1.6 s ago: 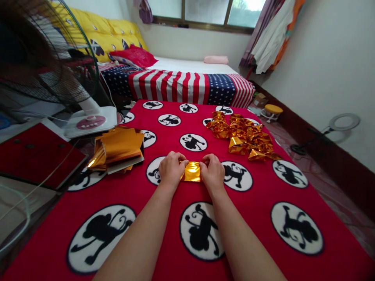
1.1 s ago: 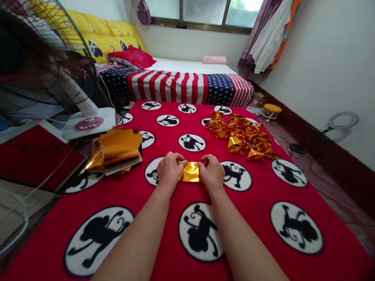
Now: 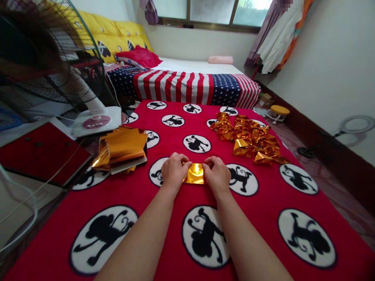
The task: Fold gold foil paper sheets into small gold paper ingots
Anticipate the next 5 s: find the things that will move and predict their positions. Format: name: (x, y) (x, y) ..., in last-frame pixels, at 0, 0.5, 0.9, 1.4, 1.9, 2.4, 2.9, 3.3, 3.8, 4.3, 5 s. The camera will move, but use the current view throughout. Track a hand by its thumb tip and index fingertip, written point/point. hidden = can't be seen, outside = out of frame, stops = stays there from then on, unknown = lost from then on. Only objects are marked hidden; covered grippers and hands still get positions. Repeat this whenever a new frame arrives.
gold foil paper sheet: (195, 173) (195, 174) (194, 173) (194, 174) (195, 169) (197, 169) (199, 171) (200, 169) (206, 166) (196, 169) (183, 163)
left hand: (190, 163)/(188, 162) (190, 162)/(187, 162) (190, 163)/(188, 162) (191, 164)/(183, 166) (194, 158)/(188, 160) (198, 160)/(194, 157) (198, 162)/(200, 162) (196, 160)/(195, 163) (180, 149)/(182, 152) (192, 153)/(193, 155) (176, 146)/(177, 148)
right hand: (205, 164)/(205, 164) (205, 164)/(205, 164) (205, 164)/(205, 164) (205, 165)/(205, 164) (204, 159)/(205, 156) (204, 159)/(204, 161) (202, 161)/(202, 164) (202, 160)/(203, 164) (214, 157)/(215, 159) (204, 160)/(204, 159) (210, 157)/(209, 159)

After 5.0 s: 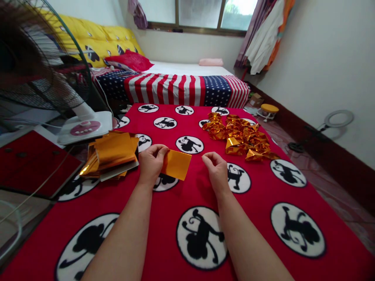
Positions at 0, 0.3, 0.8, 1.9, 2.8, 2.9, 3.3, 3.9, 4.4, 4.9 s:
gold foil paper sheet: (176, 165) (184, 171) (186, 164) (183, 167) (169, 170) (167, 173) (192, 164) (189, 172) (194, 165) (188, 159)
left hand: (168, 148)/(169, 150) (179, 153)/(180, 154) (190, 158)/(185, 152) (182, 154)/(179, 156) (186, 156)/(186, 159) (185, 153)/(184, 158) (193, 158)/(194, 164) (189, 160)/(185, 165) (176, 148)/(176, 149) (182, 155)/(179, 148)
right hand: (202, 157)/(201, 159) (191, 161)/(191, 166) (195, 158)/(194, 162) (191, 164)/(193, 165) (183, 171)/(182, 168) (183, 171)/(183, 169) (184, 170)/(183, 166) (200, 157)/(199, 164) (204, 155)/(204, 160) (207, 152)/(205, 153)

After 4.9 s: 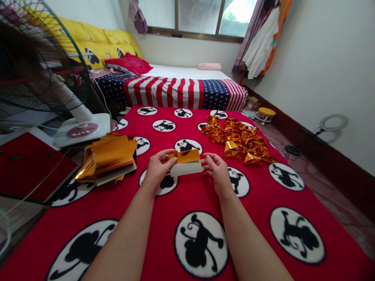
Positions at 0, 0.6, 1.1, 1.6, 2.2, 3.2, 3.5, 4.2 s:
gold foil paper sheet: (186, 162) (187, 167) (187, 171) (186, 169) (188, 171) (181, 166) (184, 171) (181, 166)
left hand: (181, 158)/(178, 152) (181, 157)/(181, 157) (184, 161)/(182, 156) (182, 157)/(182, 157) (186, 165)/(181, 153) (178, 161)/(173, 152) (181, 165)/(175, 153) (177, 168)/(183, 171)
right hand: (205, 155)/(204, 156) (197, 164)/(200, 154) (198, 161)/(199, 165) (197, 161)/(197, 161) (200, 160)/(199, 159) (203, 169)/(195, 151) (198, 171)/(188, 167) (192, 171)/(188, 173)

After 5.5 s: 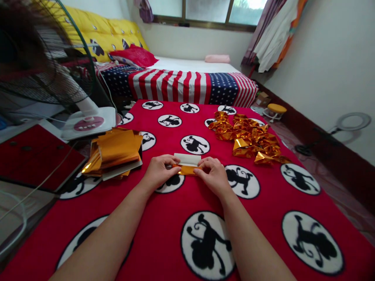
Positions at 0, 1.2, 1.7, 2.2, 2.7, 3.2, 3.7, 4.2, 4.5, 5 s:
left hand: (181, 167)/(179, 169) (178, 162)/(178, 166) (177, 164)/(177, 168) (176, 163)/(178, 166) (174, 163)/(175, 166) (173, 164)/(175, 166) (175, 162)/(174, 166) (177, 165)/(176, 168) (175, 164)/(175, 168) (175, 162)/(174, 168)
right hand: (195, 170)/(200, 174) (200, 167)/(201, 173) (200, 167)/(202, 174) (201, 167)/(202, 174) stops

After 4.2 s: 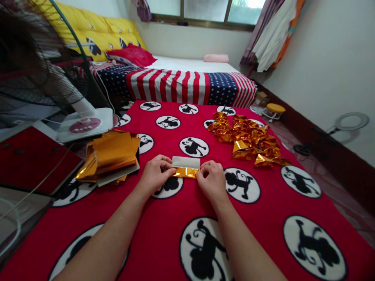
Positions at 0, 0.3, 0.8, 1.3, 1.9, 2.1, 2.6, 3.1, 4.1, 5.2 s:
left hand: (175, 169)/(174, 172) (174, 167)/(174, 171) (173, 166)/(172, 172) (173, 165)/(172, 172) (173, 166)/(171, 172) (173, 166)/(171, 172) (173, 166)/(168, 163) (174, 168)/(171, 161) (175, 163)/(174, 162) (186, 168)/(178, 155)
right hand: (201, 172)/(201, 177) (201, 172)/(201, 177) (203, 170)/(201, 177) (203, 170)/(200, 175) (202, 169)/(200, 175) (202, 170)/(200, 175) (202, 170)/(201, 174) (201, 170)/(202, 164) (200, 162)/(200, 160) (195, 165)/(195, 164)

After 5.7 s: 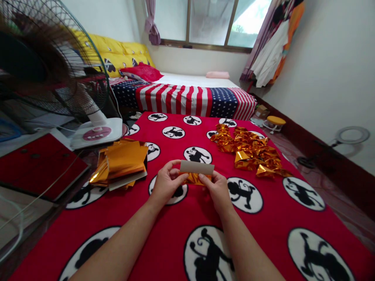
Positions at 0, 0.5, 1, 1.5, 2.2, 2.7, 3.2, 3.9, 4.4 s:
left hand: (190, 175)/(184, 163) (189, 175)/(184, 164) (191, 176)/(185, 164) (190, 175)/(184, 164) (190, 176)/(185, 163) (193, 177)/(189, 167) (193, 179)/(192, 176) (189, 173)/(186, 170) (192, 175)/(191, 172)
right hand: (199, 174)/(199, 173) (198, 174)/(197, 172) (196, 176)/(196, 172) (196, 176)/(196, 173) (196, 177)/(196, 172) (196, 178)/(194, 175) (194, 178)/(193, 175) (197, 174)/(197, 175) (190, 174)/(189, 187)

